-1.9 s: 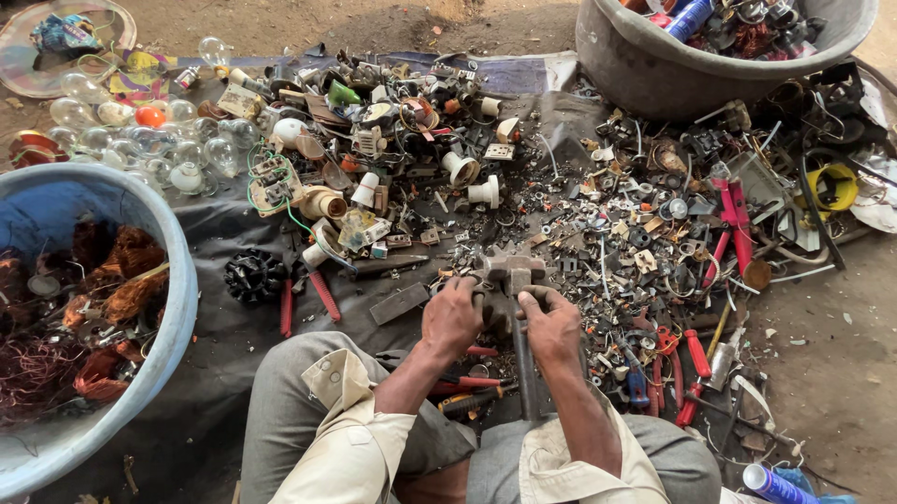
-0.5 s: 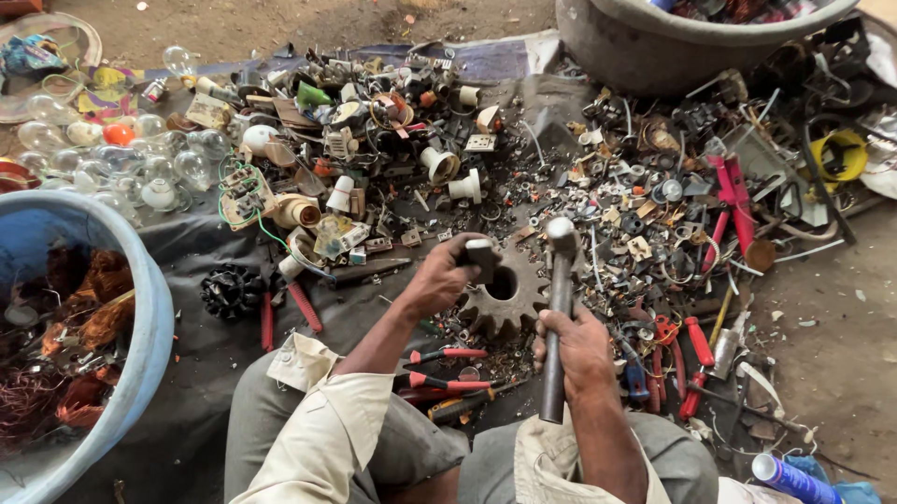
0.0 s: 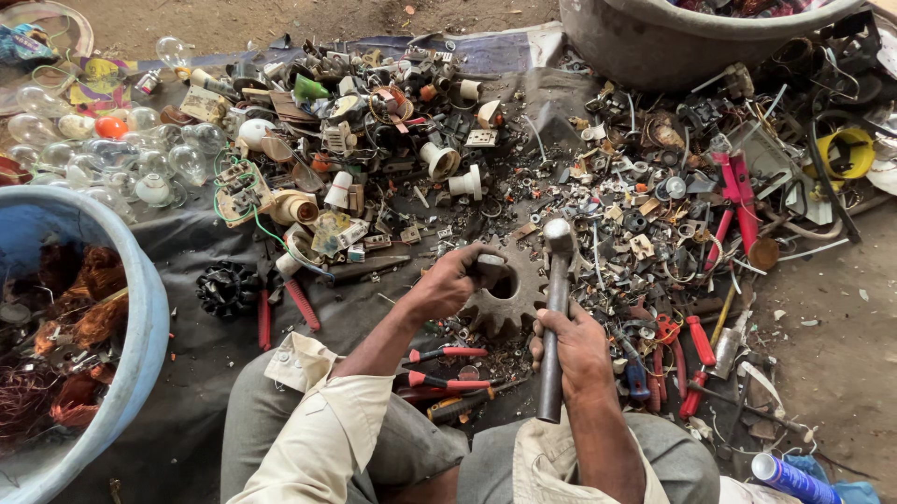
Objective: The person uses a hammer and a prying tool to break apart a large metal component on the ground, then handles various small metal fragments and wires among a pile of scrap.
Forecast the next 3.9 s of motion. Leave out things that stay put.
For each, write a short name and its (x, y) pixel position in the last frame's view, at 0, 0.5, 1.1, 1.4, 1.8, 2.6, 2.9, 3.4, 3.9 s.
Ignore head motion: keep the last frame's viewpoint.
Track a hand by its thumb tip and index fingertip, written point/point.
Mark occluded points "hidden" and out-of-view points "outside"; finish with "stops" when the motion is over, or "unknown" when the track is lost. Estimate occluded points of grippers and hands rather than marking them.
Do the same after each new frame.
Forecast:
steel hammer: (556, 301) (553, 301) (568, 314) (559, 318) (605, 323) (596, 304) (550, 309) (561, 315) (559, 314)
dark rectangular metal block: (489, 270) (490, 271) (499, 274) (495, 271) (503, 276) (499, 278) (485, 269) (464, 255) (484, 259)
left hand: (487, 281)/(506, 262) (481, 284)/(507, 265) (479, 288)/(502, 262) (482, 289)/(507, 263) (482, 293)/(504, 268) (481, 296)/(501, 267) (475, 295)/(495, 268) (468, 250)/(471, 237) (486, 267)/(489, 247)
right hand: (541, 310)/(542, 305) (538, 311)/(540, 302) (552, 340)/(557, 328) (545, 331)/(550, 327) (561, 331)/(568, 330) (581, 324)/(575, 329) (534, 327)/(537, 329) (555, 313)/(551, 328) (551, 314)/(546, 327)

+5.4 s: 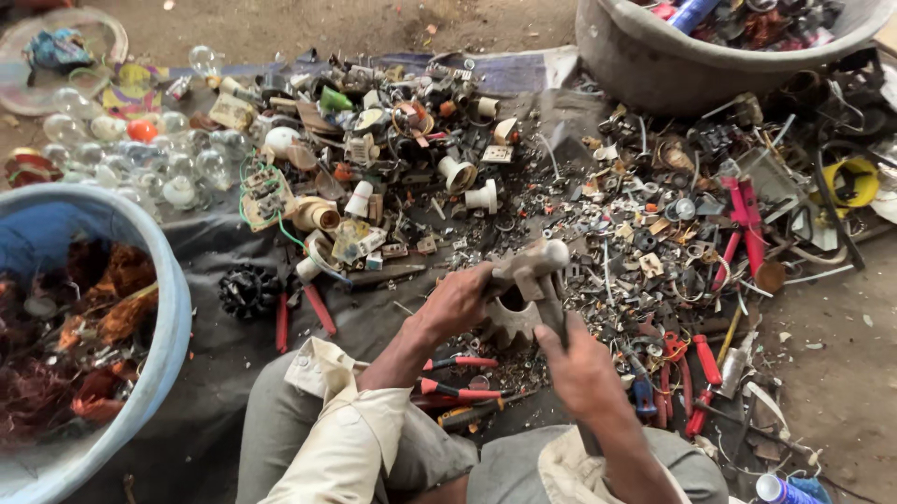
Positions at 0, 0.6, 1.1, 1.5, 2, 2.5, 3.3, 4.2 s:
steel hammer: (551, 311) (554, 327) (550, 327) (547, 326) (547, 329) (539, 323) (556, 327) (527, 321)
dark rectangular metal block: (498, 279) (445, 302) (407, 320) stops
small metal component with wire: hidden (423, 241) (480, 288) (479, 282) (483, 282) (471, 285) (442, 261) (466, 281)
left hand: (491, 289)/(494, 276) (441, 251)/(435, 253) (474, 303)/(482, 284) (476, 288)/(478, 286) (478, 290)/(478, 291) (474, 304)/(476, 285) (448, 266)/(449, 259) (465, 283)/(472, 277)
right hand: (543, 330)/(551, 334) (550, 320)/(541, 331) (542, 319)/(536, 331) (536, 322)/(529, 332) (536, 320)/(530, 333) (525, 330)/(536, 332) (535, 340)/(546, 322) (520, 335)/(540, 330)

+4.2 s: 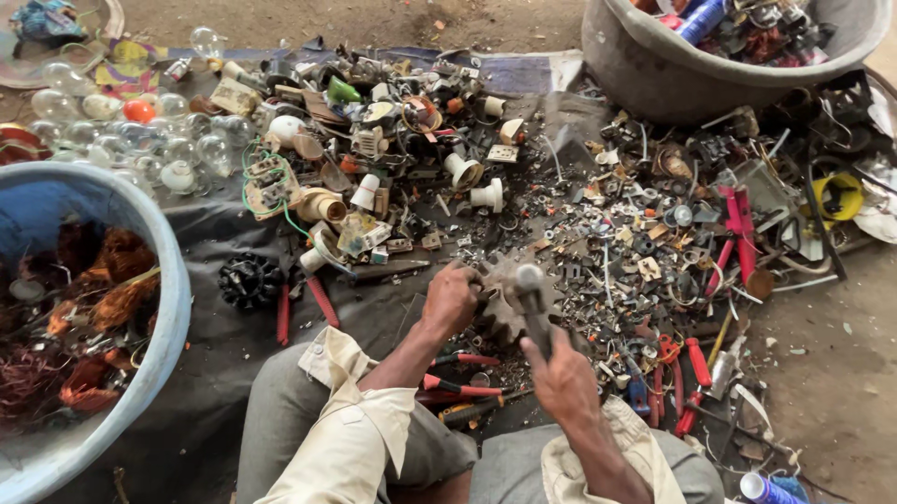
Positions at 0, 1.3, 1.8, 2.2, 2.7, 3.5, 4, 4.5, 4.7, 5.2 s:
steel hammer: (537, 325) (532, 327) (529, 318) (562, 321) (560, 322) (538, 328) (524, 331) stops
small metal component with wire: (475, 283) (472, 290) (473, 287) (474, 285) (473, 285) (472, 287) (491, 299) (500, 309) (506, 313) (511, 320)
left hand: (475, 285)/(481, 279) (467, 292)/(471, 286) (468, 295)/(473, 283) (471, 290)/(476, 282) (469, 290)/(475, 283) (473, 289)/(473, 283) (493, 306)/(491, 309) (499, 303)/(501, 306) (504, 303)/(505, 309) (509, 306)/(506, 311)
right hand: (531, 339)/(548, 335) (523, 334)/(541, 333) (523, 341)/(544, 337) (543, 338)/(561, 328) (542, 337)/(560, 317) (533, 335)/(538, 329) (509, 329)/(520, 307) (505, 316)/(511, 309) (513, 311)/(517, 306) (520, 307)/(520, 308)

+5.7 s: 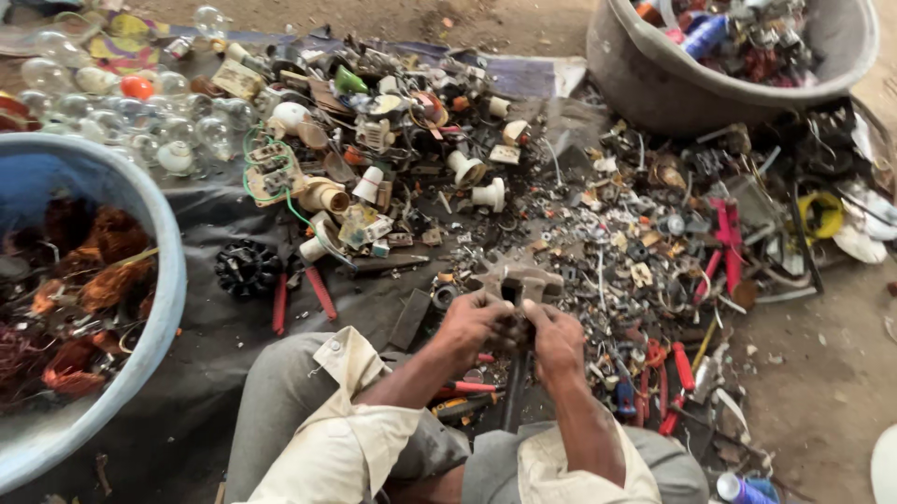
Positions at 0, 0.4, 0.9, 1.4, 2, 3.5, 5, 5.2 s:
red and black pliers: (467, 377) (467, 377) (467, 377) (437, 384) (486, 315) (479, 326) (486, 335) (488, 335)
small metal component with wire: (514, 321) (515, 320) (451, 254) (447, 245) (457, 259) (463, 275) (449, 267) (449, 261)
left hand: (508, 305)/(507, 312) (505, 295)/(508, 305) (458, 239)/(461, 252) (433, 223)/(440, 234) (445, 237)/(448, 250) (444, 253)/(469, 263) (449, 257)/(451, 264) (448, 256)/(454, 260)
right hand: (526, 303)/(519, 309) (535, 300)/(523, 305) (475, 355)/(476, 334) (452, 403)/(461, 383) (478, 362)/(468, 332) (478, 360)/(478, 326) (481, 374)/(478, 359) (489, 387)/(484, 373)

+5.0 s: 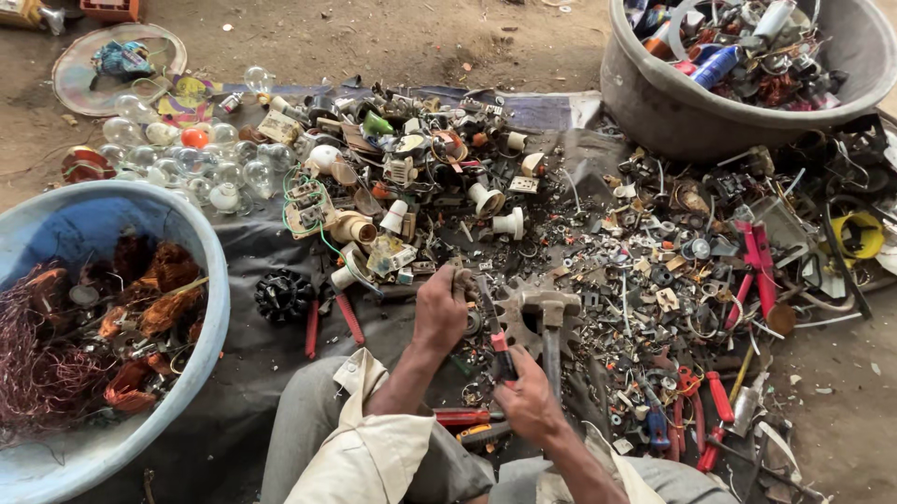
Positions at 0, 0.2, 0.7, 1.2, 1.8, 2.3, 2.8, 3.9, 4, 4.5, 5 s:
steel hammer: (551, 350) (551, 350) (551, 350) (551, 350) (551, 350) (551, 350) (551, 350) (551, 350) (553, 341) (547, 338) (553, 325)
red and black pliers: (499, 346) (501, 347) (501, 342) (500, 334) (495, 359) (517, 357) (468, 374) stops
small metal component with wire: (464, 281) (463, 276) (477, 278) (470, 282) (456, 260) (473, 273) (488, 280) (479, 244) (480, 251) (492, 306) (488, 288)
left hand: (464, 272)/(466, 279) (462, 271)/(469, 275) (471, 280)/(480, 268) (453, 263)/(472, 270) (449, 246)/(462, 249) (472, 270)/(475, 253) (481, 277)/(491, 270) (479, 249)/(481, 251) (482, 251)/(484, 255) (492, 305)/(492, 294) (485, 294)/(483, 286)
right hand: (496, 386)/(494, 372) (504, 399)/(499, 385) (505, 383)/(503, 359) (502, 379)/(496, 368) (511, 411)/(490, 371) (516, 402)/(513, 385) (489, 369)/(502, 344) (537, 341)/(545, 331) (542, 337)/(551, 326) (531, 338)/(541, 333) (542, 339)/(551, 324)

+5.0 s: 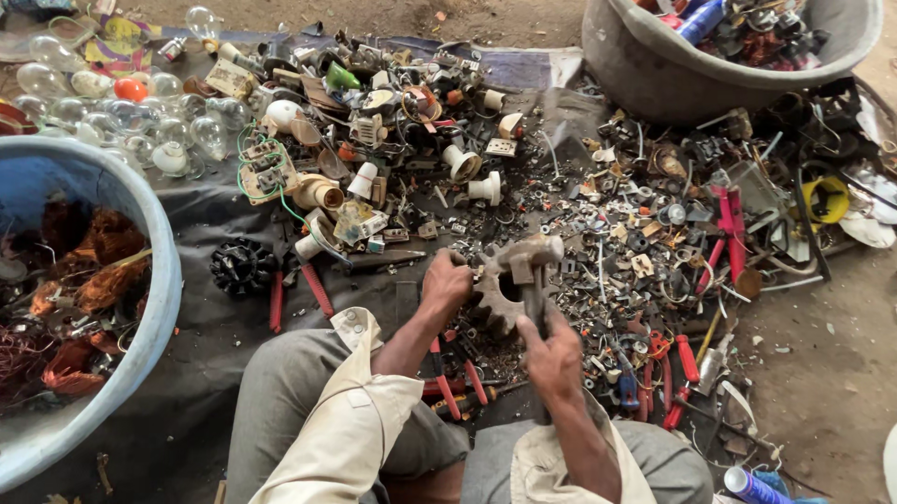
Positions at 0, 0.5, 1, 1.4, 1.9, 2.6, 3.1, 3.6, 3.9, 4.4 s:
steel hammer: (534, 305) (533, 296) (527, 296) (518, 305) (513, 301) (565, 284) (555, 283) (559, 284) (516, 303) (531, 310)
small metal component with wire: (467, 266) (473, 262) (471, 261) (469, 268) (467, 267) (471, 260) (473, 261) (471, 261) (469, 263) (478, 281)
left hand: (464, 273)/(462, 264) (471, 269)/(462, 258) (475, 269)/(464, 259) (476, 269)/(464, 256) (474, 271)/(461, 255) (472, 269)/(462, 259) (474, 270)/(463, 258) (470, 272)/(462, 259) (470, 271)/(462, 258) (477, 284)/(475, 291)
right hand: (524, 320)/(533, 303) (522, 315)/(541, 283) (518, 313)/(535, 280) (517, 317)/(532, 286) (515, 321)/(531, 283) (549, 316)/(569, 286) (541, 310)/(560, 281) (546, 314)/(564, 289) (515, 328)/(527, 294) (518, 324)/(524, 304)

